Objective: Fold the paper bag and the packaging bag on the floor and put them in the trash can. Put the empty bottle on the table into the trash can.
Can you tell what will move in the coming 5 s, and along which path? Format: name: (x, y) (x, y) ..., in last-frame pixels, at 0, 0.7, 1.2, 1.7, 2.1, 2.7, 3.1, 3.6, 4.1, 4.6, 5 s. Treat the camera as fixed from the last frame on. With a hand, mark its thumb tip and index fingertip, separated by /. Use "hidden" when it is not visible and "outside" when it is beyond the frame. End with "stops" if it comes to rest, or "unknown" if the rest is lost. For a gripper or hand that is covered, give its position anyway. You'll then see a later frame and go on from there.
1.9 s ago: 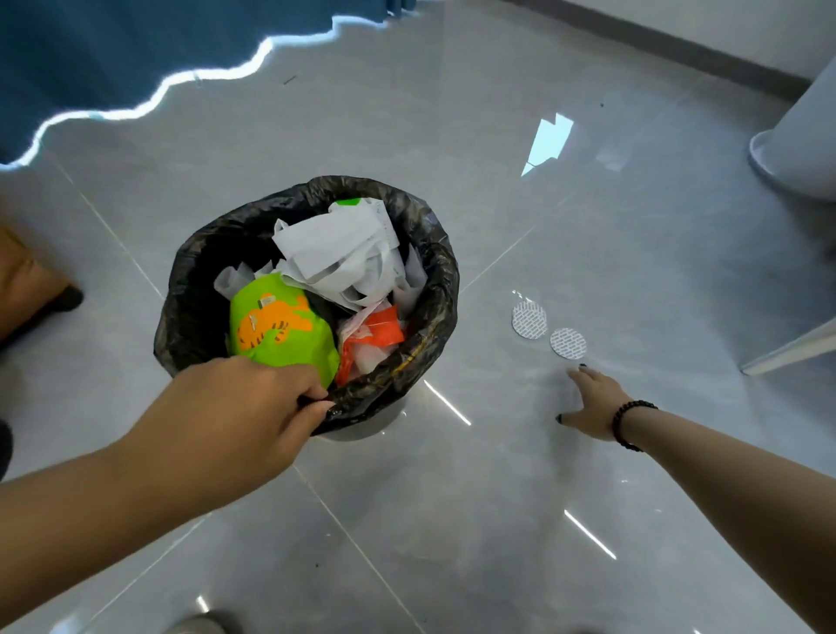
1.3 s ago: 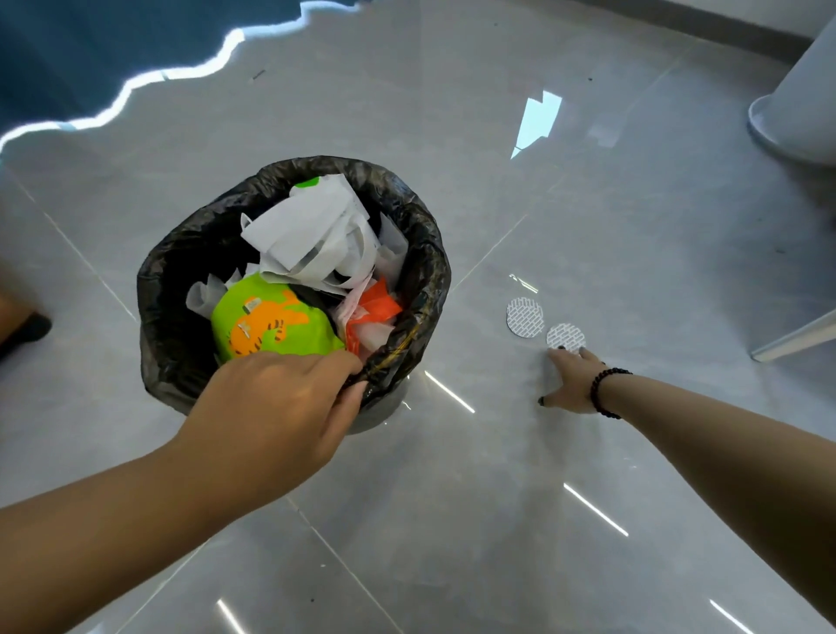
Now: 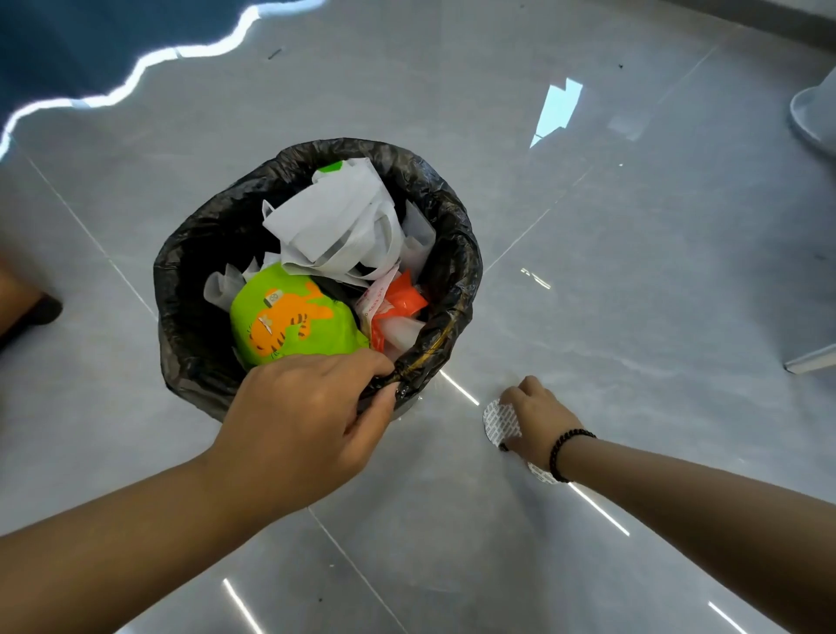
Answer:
black-lined trash can with paper and wrappers: (317, 277) (324, 280) (322, 286) (294, 353) (276, 402) (220, 434) hidden hidden hidden hidden hidden
round white printed seal: (502, 422) (504, 429) (557, 481) (530, 352) (390, 373) (394, 383) (262, 305) stops
round white printed seal: (543, 471) (543, 471) (561, 493) hidden hidden hidden hidden hidden hidden hidden hidden
left hand: (399, 391)/(393, 387) (398, 394)/(392, 385) (398, 392)/(393, 385) (350, 462)/(354, 450) (336, 517)/(344, 497) (269, 513)/(284, 516) (159, 493)/(168, 490) outside outside outside unknown
right hand: (503, 440)/(502, 397) (506, 433)/(508, 401) (554, 495)/(561, 455) (535, 345)/(570, 351) (384, 388)/(376, 363) (341, 474)/(359, 405) (423, 394)/(431, 320) (357, 439)/(348, 381) (227, 356)/(247, 317) (218, 368)/(302, 341) unknown

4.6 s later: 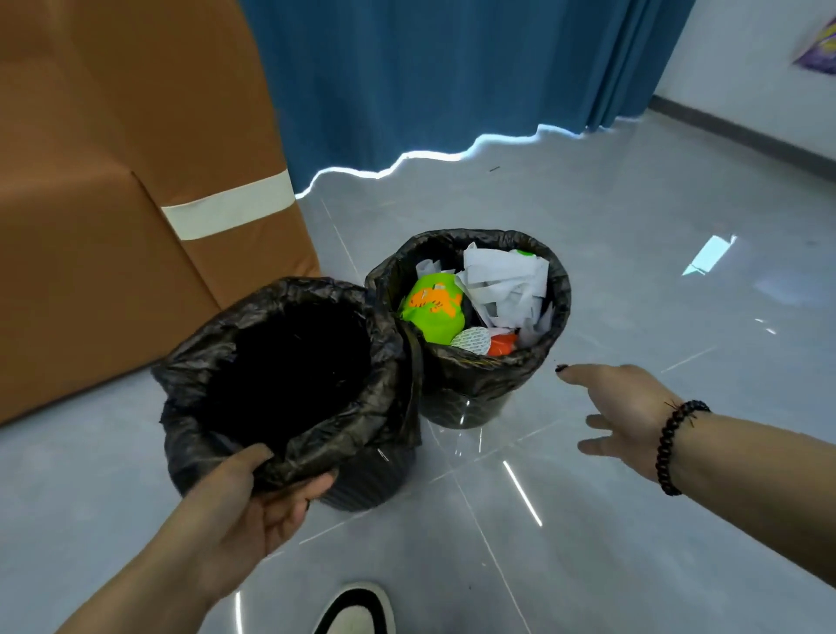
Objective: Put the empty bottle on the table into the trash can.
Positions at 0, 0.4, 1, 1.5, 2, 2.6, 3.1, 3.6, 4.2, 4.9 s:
black-lined trash can with paper and wrappers: (473, 320) (473, 320) (473, 320) (497, 290) (551, 283) stops
dark trash can with black liner: (294, 392) outside outside (691, 393) outside hidden hidden hidden hidden hidden
left hand: (278, 449)/(306, 458) (302, 500)/(333, 539) (486, 279)/(444, 322) (465, 306)/(458, 295) (734, 307)/(702, 293) unknown
right hand: (555, 369)/(581, 374) (606, 450)/(617, 445) outside (754, 446)/(756, 420) outside unknown

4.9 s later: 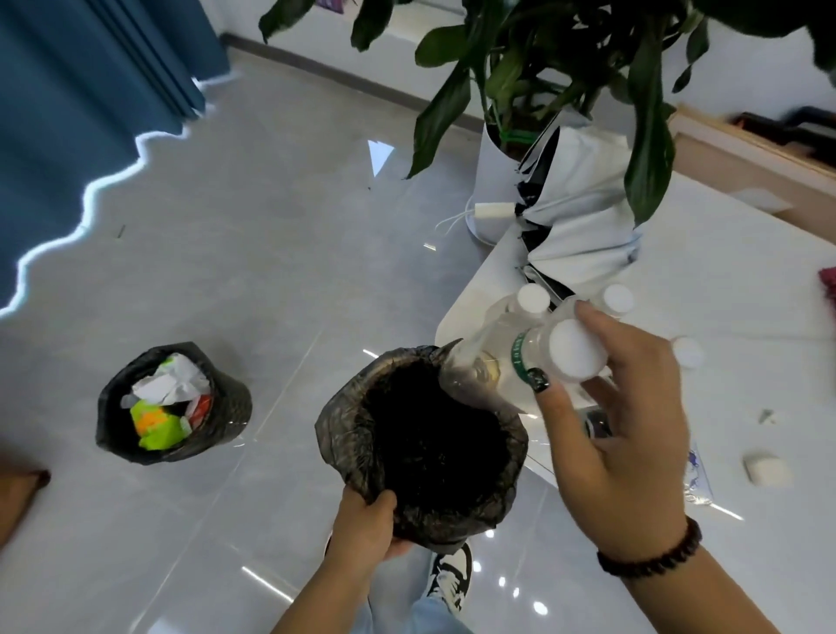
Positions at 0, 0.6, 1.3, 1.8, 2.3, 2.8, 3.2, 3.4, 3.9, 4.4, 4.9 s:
dark trash can with black liner: (423, 447) (395, 445) (362, 436) (360, 443) (345, 452) (334, 458) (370, 449) (377, 457) (389, 444) (388, 440) (377, 441)
clear white-capped bottle with yellowish residue: (509, 363) (411, 402) (381, 412) stops
clear white-capped bottle with green neck band: (515, 311) (515, 311) (515, 311) (470, 328) (360, 374) (320, 443) (323, 426) (348, 437) stops
clear white-capped bottle with reddish residue: (601, 306) (601, 306) (601, 306) (601, 306) (601, 306) (601, 306) (601, 306) (601, 306) (601, 306) (523, 345) (451, 385)
left hand: (391, 494)/(382, 474) (356, 493)/(356, 468) (320, 482)/(320, 464) (324, 494)/(323, 477) (317, 500)/(323, 494) (321, 506)/(325, 492) (317, 498)/(327, 481) (329, 500)/(337, 482) (346, 492)/(351, 480) (355, 488)/(357, 481) (346, 486)/(348, 478)
right hand: (549, 380)/(580, 311) (410, 393)/(410, 357) (485, 337)/(501, 296) (461, 303)/(490, 265) (367, 352)/(372, 318) (321, 410)/(320, 371) (309, 432)/(305, 392) (338, 403)/(341, 365) (561, 324)/(597, 266) (538, 341)/(553, 302) (470, 382)/(501, 340)

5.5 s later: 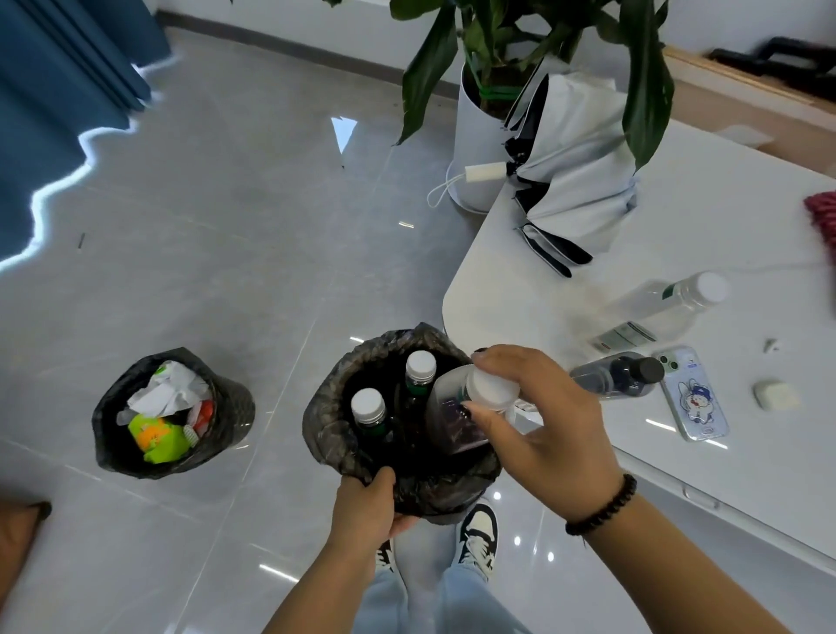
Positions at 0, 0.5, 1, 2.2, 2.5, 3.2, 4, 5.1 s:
dark trash can with black liner: (405, 425) (431, 410) (448, 407) (379, 433) (367, 434) (350, 438) (352, 431) (408, 436)
clear white-capped bottle with reddish residue: (464, 408) (488, 417) (463, 440) stops
large clear labelled bottle with white cap: (650, 315) (650, 315) (650, 315) (434, 415) (411, 432) (393, 453) (377, 471) (432, 494)
left hand: (389, 475)/(390, 469) (409, 460)/(400, 443) (427, 462)/(426, 447) (376, 479)/(367, 468) (366, 493)/(357, 473) (340, 487)/(316, 468) (290, 464)/(287, 463) (351, 482)/(349, 474)
right hand: (471, 398)/(479, 354) (477, 409)/(484, 375) (579, 313)/(591, 293) (456, 368)/(464, 311) (435, 384)/(453, 326) (436, 432)/(451, 388) (418, 457)/(431, 465) (627, 363)/(657, 321)

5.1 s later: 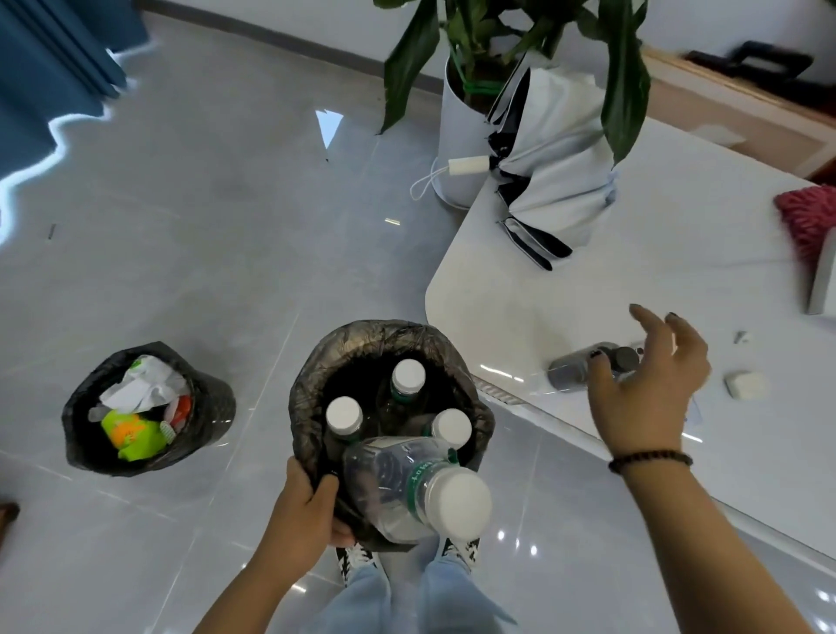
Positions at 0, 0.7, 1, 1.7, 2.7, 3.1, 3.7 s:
dark trash can with black liner: (388, 425) (375, 434) (347, 437) (154, 491) outside outside outside
small dark bottle with black cap: (588, 367) (463, 296) (318, 382) (17, 417) outside outside outside
left hand: (330, 471)/(328, 463) (327, 486)/(321, 478) (296, 494)/(290, 488) (90, 567)/(84, 550) outside outside outside
right hand: (602, 349)/(631, 308) (512, 287)/(524, 249) (317, 359)/(306, 317) outside outside outside outside

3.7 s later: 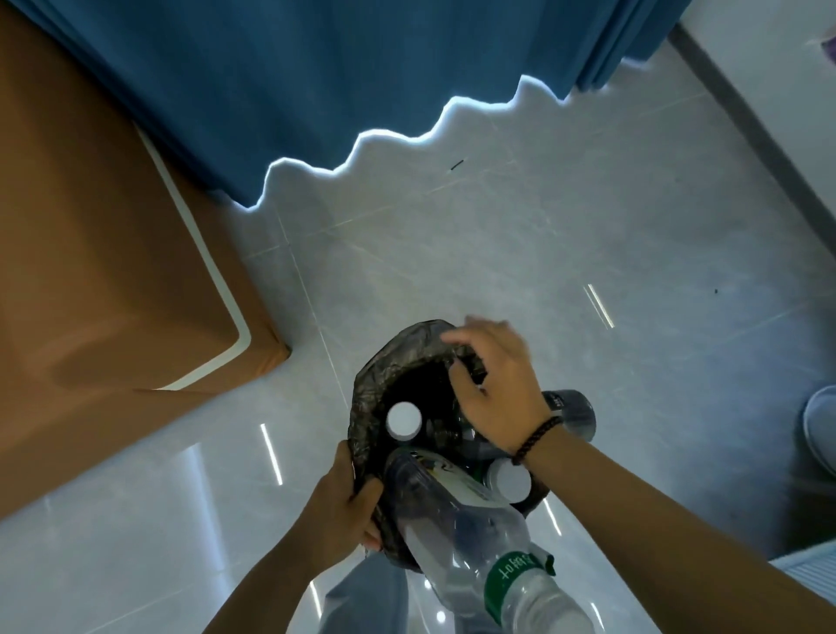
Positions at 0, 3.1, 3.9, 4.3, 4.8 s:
black-lined trash can with paper and wrappers: hidden (521, 365) (752, 248) (817, 225) outside
dark trash can with black liner: (438, 438) (296, 349) (534, 91) outside outside
left hand: (376, 472)/(375, 456) (243, 396)/(239, 362) (499, 133)/(496, 151) outside/(686, 3) outside
right hand: (459, 361)/(446, 337) (503, 416)/(515, 427) outside outside outside

